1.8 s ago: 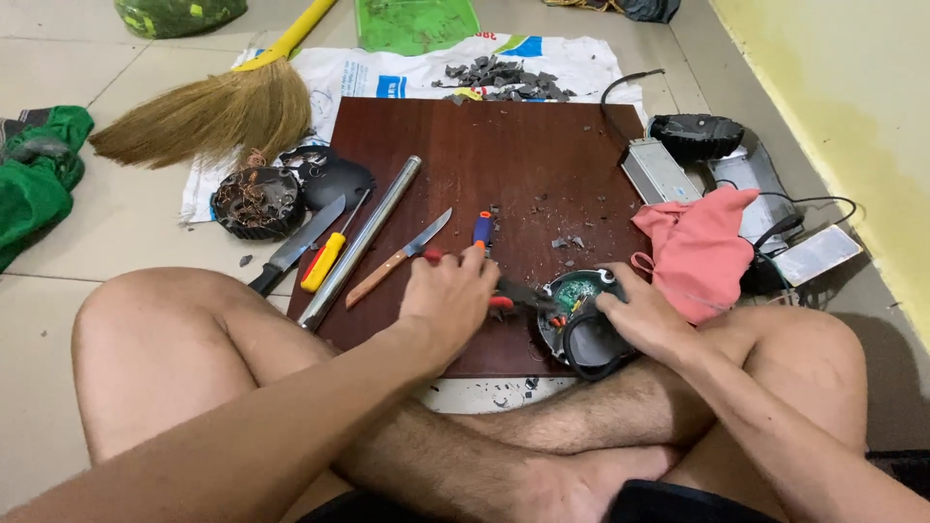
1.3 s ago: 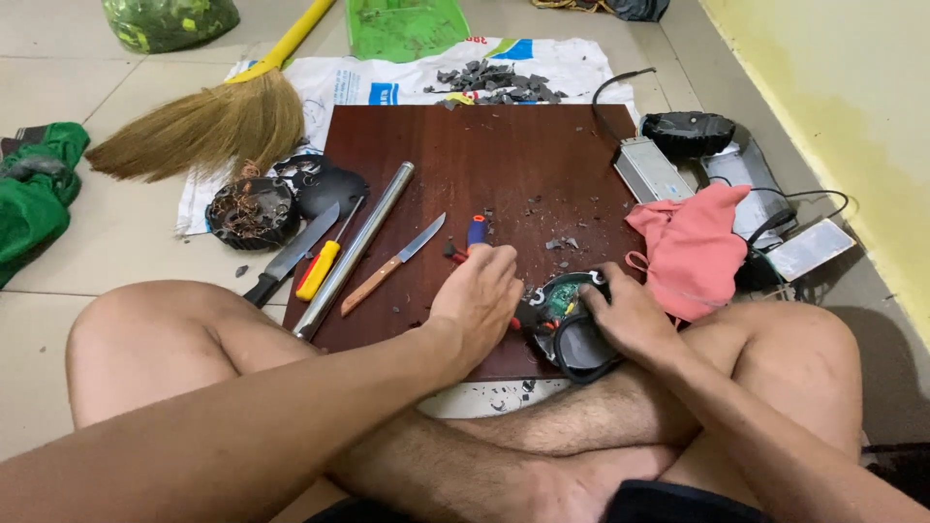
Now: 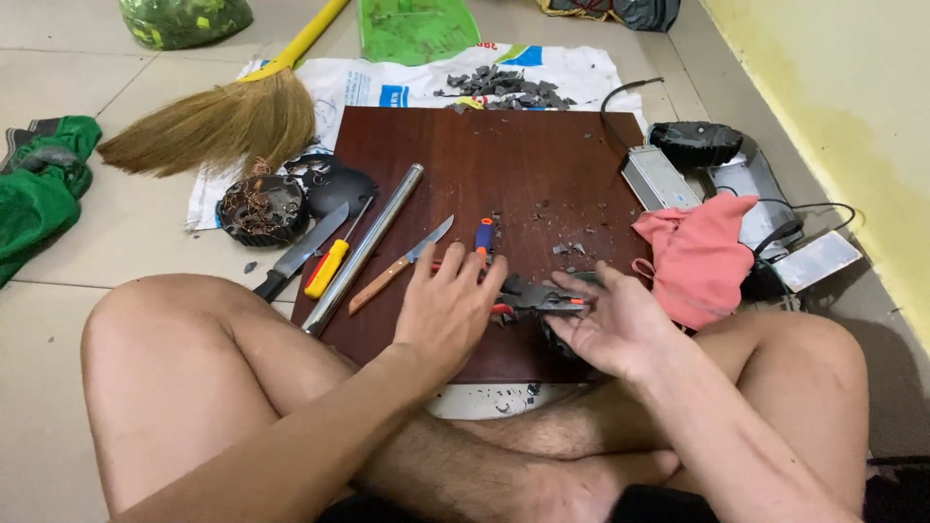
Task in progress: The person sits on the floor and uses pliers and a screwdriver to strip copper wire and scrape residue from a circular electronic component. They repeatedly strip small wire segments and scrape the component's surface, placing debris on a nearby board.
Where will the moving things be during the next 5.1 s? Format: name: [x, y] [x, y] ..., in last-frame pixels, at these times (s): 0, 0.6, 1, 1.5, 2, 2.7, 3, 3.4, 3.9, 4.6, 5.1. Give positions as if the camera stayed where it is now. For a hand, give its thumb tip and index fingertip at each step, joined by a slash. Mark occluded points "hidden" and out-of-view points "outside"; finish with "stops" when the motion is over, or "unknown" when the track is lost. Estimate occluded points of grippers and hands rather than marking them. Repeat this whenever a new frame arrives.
red and black pliers: [511, 299] [470, 308] [428, 298] [438, 331] stops
purple-handled screwdriver: hidden [446, 344] [446, 344] [446, 344] [446, 344] [446, 344] [449, 322] [448, 321] [444, 302] [497, 339] [519, 333]
round component with green circuit board: [570, 312] [570, 312] [570, 312] [570, 312] [570, 312] [585, 321] [580, 320] [573, 316] [576, 276] [582, 301] [578, 301]
small red wire segment: [575, 301] [540, 310] [522, 311] [481, 324] hidden hidden hidden hidden hidden hidden hidden
left hand: [483, 297]/[496, 261] [445, 311]/[457, 282] [423, 320]/[405, 303] [470, 352]/[484, 325] [406, 281]/[415, 287] [425, 301]/[405, 293] [438, 337]/[413, 307] [422, 349]/[417, 316] [410, 325]/[407, 317] [489, 352]/[500, 330] [508, 341]/[506, 346]
right hand: [607, 262]/[560, 271] [539, 307]/[539, 301] [522, 313]/[526, 310] [484, 326]/[490, 316] [531, 278]/[528, 283] [604, 290]/[634, 296] [567, 300]/[619, 288] [567, 299]/[608, 296] [581, 282]/[610, 250] [576, 309]/[611, 277] [563, 307]/[599, 267]

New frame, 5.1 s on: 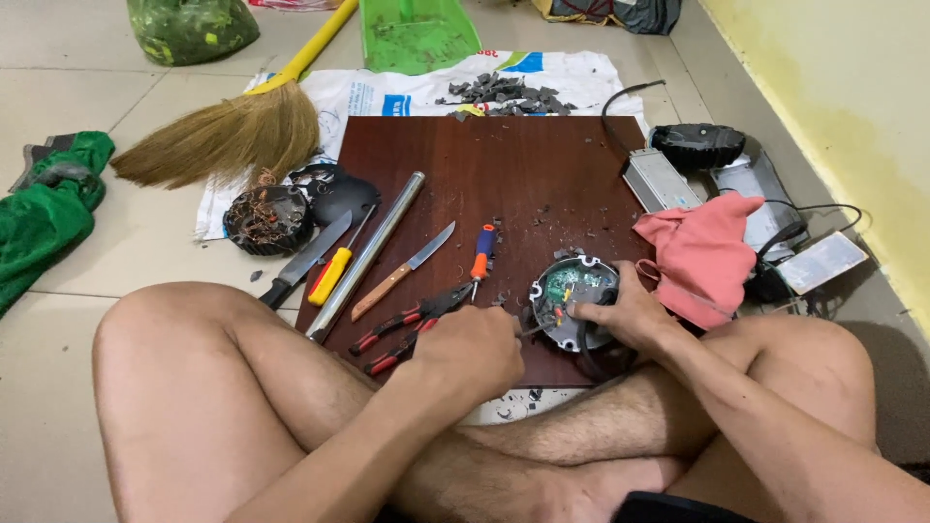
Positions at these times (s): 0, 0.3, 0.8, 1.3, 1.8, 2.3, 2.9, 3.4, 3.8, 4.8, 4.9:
purple-handled screwdriver: [520, 336] [518, 334] [523, 332] [490, 341] [508, 338] [534, 321] [496, 331] [502, 341] [493, 347] stops
round component with green circuit board: [575, 302] [576, 299] [578, 301] [594, 288] stops
black round finned motor housing: [696, 145] [696, 145] [696, 145] [696, 145] [742, 145] [813, 122] [730, 229] [770, 221] [869, 278] [807, 285] [806, 284]
left hand: [509, 343]/[508, 349] [499, 341]/[514, 349] [516, 346]/[515, 340] [489, 359]/[487, 346] [504, 364]/[493, 357] [529, 346]/[519, 338] [502, 344]/[497, 334] [502, 360]/[498, 350] stops
right hand: [565, 310]/[602, 270] [569, 305]/[609, 270] [571, 307]/[616, 276] [700, 223]/[689, 225] [745, 153]/[729, 163] [821, 144]/[813, 139] [765, 263]/[754, 268] [799, 253]/[791, 262] [919, 310]/[893, 325] outside/[924, 352] [914, 340]/[909, 356]

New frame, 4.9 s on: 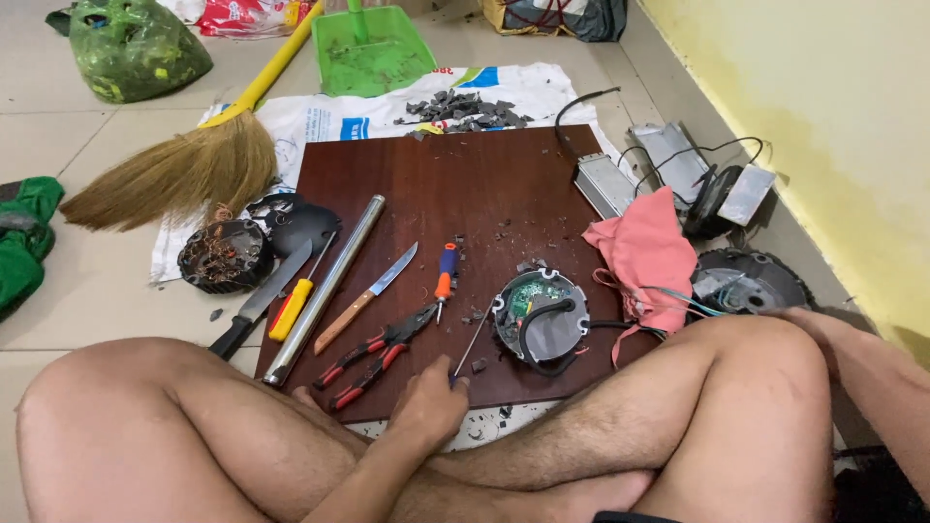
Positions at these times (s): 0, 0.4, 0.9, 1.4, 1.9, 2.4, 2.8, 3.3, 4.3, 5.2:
purple-handled screwdriver: [456, 373] [444, 351] [466, 368] [489, 377] [485, 387] [463, 380] [471, 378] [460, 372] [491, 338] hidden
round component with green circuit board: [539, 315] [539, 315] [529, 324] [528, 323] [531, 322] [524, 335] [527, 334] [522, 332] [532, 326] [525, 316]
black round finned motor housing: [750, 289] [731, 309] stops
left hand: [458, 387]/[452, 375] [448, 367]/[444, 359] [446, 393]/[461, 383] [473, 425]/[476, 387] [476, 412]/[489, 397] [443, 395]/[458, 383] [456, 391]/[469, 392] [446, 377]/[459, 374] [462, 346]/[456, 365] [521, 350]/[506, 344]
right hand: [866, 329]/[864, 344] [735, 259]/[763, 258] [542, 330]/[570, 293] [547, 329]/[574, 289] [553, 328]/[577, 289] [544, 341]/[570, 291] [538, 335]/[566, 288] [535, 335]/[563, 288] [543, 325]/[579, 278] [541, 325]/[580, 282]

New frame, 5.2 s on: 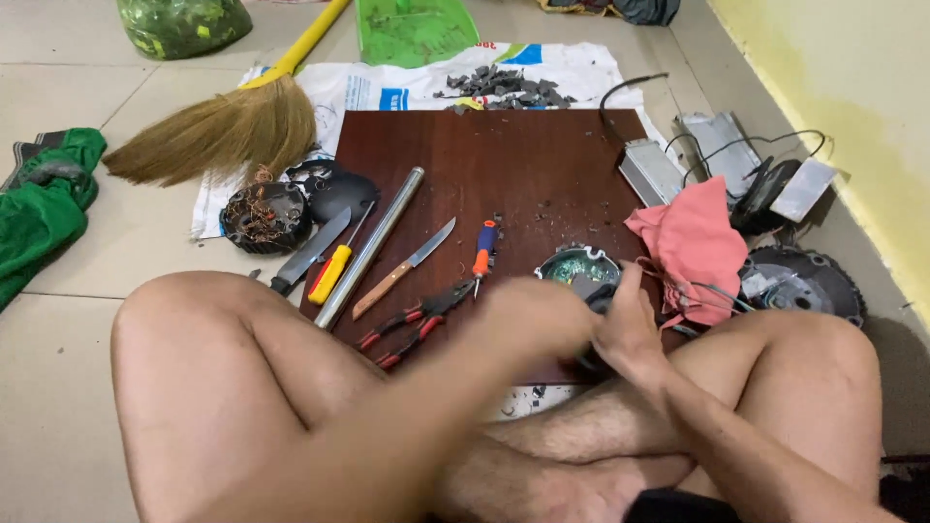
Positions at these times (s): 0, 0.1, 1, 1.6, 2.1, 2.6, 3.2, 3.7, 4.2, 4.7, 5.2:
purple-handled screwdriver: hidden hidden hidden hidden [539, 310] [500, 349] [497, 347] [520, 334] [519, 330] hidden hidden
round component with green circuit board: [578, 288] [578, 288] [585, 291] [577, 287] [586, 289] [586, 306] stops
left hand: [558, 328]/[542, 322] [594, 349]/[567, 336] [516, 323]/[508, 330] [635, 343]/[635, 302] [525, 344]/[519, 343] [492, 362]/[495, 346] [497, 358]/[510, 347] [508, 342]/[520, 353] [505, 334]/[518, 351] [518, 331]/[522, 341] [588, 363]/[574, 351]
right hand: [579, 305]/[620, 266] [582, 307]/[623, 267] [576, 300]/[628, 264] [551, 307]/[598, 246] [583, 290]/[632, 263] [580, 301]/[627, 271] [574, 304]/[618, 277] [585, 300]/[616, 268] [587, 300]/[617, 263] [586, 311]/[601, 260] [588, 310]/[611, 263]

